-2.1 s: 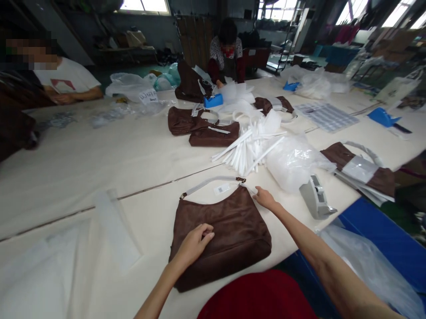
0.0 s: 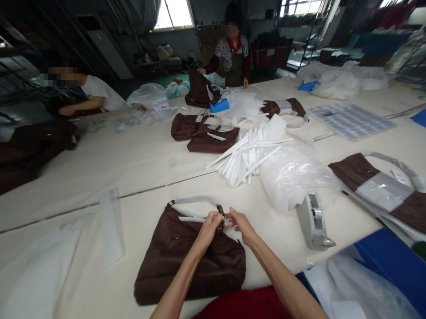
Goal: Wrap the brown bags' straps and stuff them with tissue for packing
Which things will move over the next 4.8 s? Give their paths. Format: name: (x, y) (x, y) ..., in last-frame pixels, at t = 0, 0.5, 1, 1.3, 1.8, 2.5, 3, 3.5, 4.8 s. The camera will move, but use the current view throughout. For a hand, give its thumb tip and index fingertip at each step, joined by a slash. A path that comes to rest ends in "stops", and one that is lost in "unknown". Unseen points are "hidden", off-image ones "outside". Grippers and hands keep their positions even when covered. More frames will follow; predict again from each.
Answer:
brown handbag: (190, 255) (189, 248) (192, 252) (193, 250) (192, 255) (190, 253) (193, 248) (197, 247) (190, 256)
small white foam wrapping sheet: hidden hidden (288, 189) (293, 207) (235, 223) (228, 220) (220, 215) (222, 206) (217, 216)
left hand: (222, 215)/(222, 218) (224, 220)/(223, 228) (234, 221)/(232, 230) (229, 224)/(231, 226) (226, 224)/(230, 221) (228, 222)/(230, 215) (215, 216)/(209, 206) (224, 214)/(221, 213) (219, 223)/(219, 223)
right hand: (230, 208)/(227, 218) (235, 211)/(236, 215) (289, 203)/(291, 206) (305, 210)/(307, 208) (235, 213)/(235, 209) (228, 213)/(226, 217) (223, 212)/(225, 209) (223, 206)/(224, 208) (219, 224)/(220, 220)

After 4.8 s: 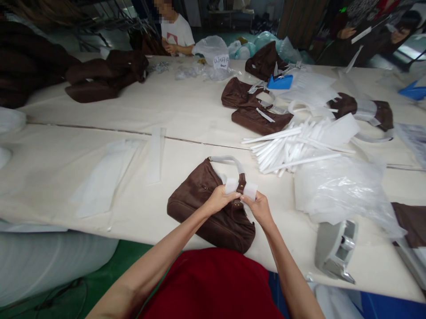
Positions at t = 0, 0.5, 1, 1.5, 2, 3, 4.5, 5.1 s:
brown handbag: (208, 207) (207, 207) (204, 205) (207, 205) (208, 201) (204, 202) (202, 201) (208, 205)
small white foam wrapping sheet: (240, 188) (237, 190) (236, 192) (230, 193) (234, 194) (233, 198) (227, 195) (233, 203)
left hand: (241, 195)/(239, 195) (239, 194)/(237, 195) (238, 197)/(237, 201) (234, 195)/(235, 194) (234, 190)/(241, 192) (236, 190)/(236, 197) (231, 194)/(230, 200) (235, 200)/(236, 205)
right hand: (241, 195)/(241, 193) (245, 195)/(242, 193) (240, 192)/(240, 199) (240, 193)/(238, 203) (237, 193)/(237, 201) (236, 199)/(234, 203) (227, 212)/(226, 212) (233, 190)/(234, 198)

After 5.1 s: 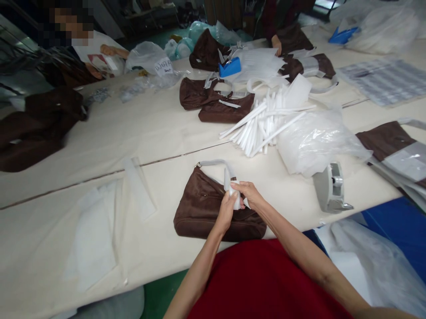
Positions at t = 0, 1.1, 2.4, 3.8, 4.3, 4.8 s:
small white foam wrapping sheet: (235, 195) (233, 191) (240, 194) (241, 198) (247, 200) (253, 180)
left hand: (236, 192)/(239, 196) (246, 190)/(242, 195) (245, 192)/(243, 197) (239, 194)/(243, 196) (241, 194)/(246, 194) (244, 181)/(242, 175)
right hand: (230, 184)/(234, 191) (344, 192)/(342, 198) (327, 220)/(333, 232) (245, 196)/(248, 199) (240, 197)/(243, 199) (258, 179)/(260, 182)

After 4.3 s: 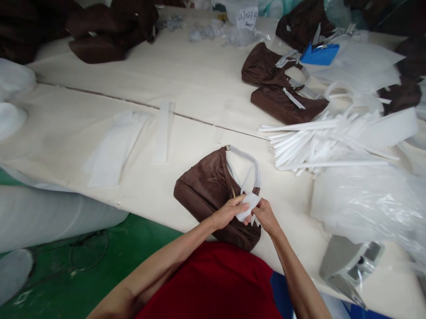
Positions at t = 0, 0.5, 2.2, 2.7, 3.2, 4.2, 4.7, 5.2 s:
brown handbag: (212, 198) (213, 198) hidden hidden hidden (207, 214) (213, 211) (209, 207)
small white foam wrapping sheet: (248, 206) (265, 192) (276, 176) stops
small white foam wrapping sheet: hidden hidden (373, 229) (394, 271) (237, 200) (242, 191) (229, 176) (230, 174)
left hand: (250, 205)/(254, 206) (261, 193)/(261, 184) unknown
right hand: (246, 205)/(247, 209) (274, 198)/(273, 201) (375, 237)/(369, 231) (420, 300)/(402, 286) (250, 197)/(244, 196) (248, 194)/(251, 190) (233, 178)/(235, 175) (229, 177)/(240, 171)

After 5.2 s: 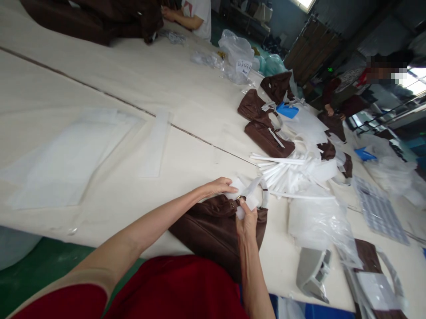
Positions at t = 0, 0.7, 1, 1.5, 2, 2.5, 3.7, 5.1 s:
brown handbag: (220, 230) (221, 229) (221, 229) (221, 225) (234, 231) (236, 234) (238, 235) (229, 235)
small white foam wrapping sheet: (241, 197) (247, 196) (243, 191) (239, 191) (243, 197) (240, 199) (243, 195) (246, 203)
left hand: (239, 192)/(233, 192) (245, 195)/(246, 192) (244, 195)/(242, 194) (241, 184)/(241, 189) (249, 192)/(249, 196) (249, 192)/(246, 197) (250, 191)/(243, 198) (247, 208)/(245, 209)
right hand: (242, 199)/(247, 194) (253, 203)/(251, 195) (246, 196)/(244, 193) (245, 196)/(241, 195) unknown

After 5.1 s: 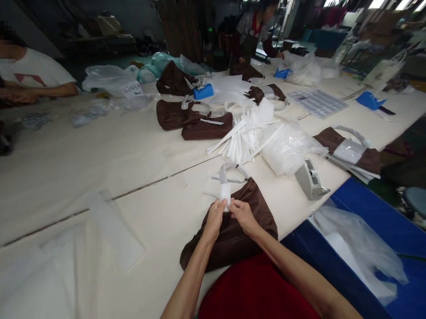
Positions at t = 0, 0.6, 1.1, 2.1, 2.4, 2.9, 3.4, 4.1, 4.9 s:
brown handbag: (232, 230) (237, 220) (247, 218) (246, 218) (241, 223) (239, 225) (237, 221) (237, 223) (227, 224)
small white foam wrapping sheet: (225, 196) (218, 197) (222, 199) (219, 201) (227, 202) (229, 203) (227, 204) (226, 208) (189, 189)
left hand: (226, 200)/(229, 200) (230, 198)/(226, 202) (237, 198)/(232, 204) (237, 197)/(232, 203) (237, 198)/(236, 205) (235, 201)/(235, 205) (229, 199)/(233, 206) (227, 200)/(227, 196) (195, 222)/(187, 218)
right hand: (226, 206)/(226, 211) (292, 190)/(290, 194) (319, 181)/(318, 184) (323, 204)/(325, 208) (265, 195)/(266, 199) (234, 199)/(240, 203) (235, 203)/(236, 205) (223, 204)/(223, 205) (260, 211)/(261, 210)

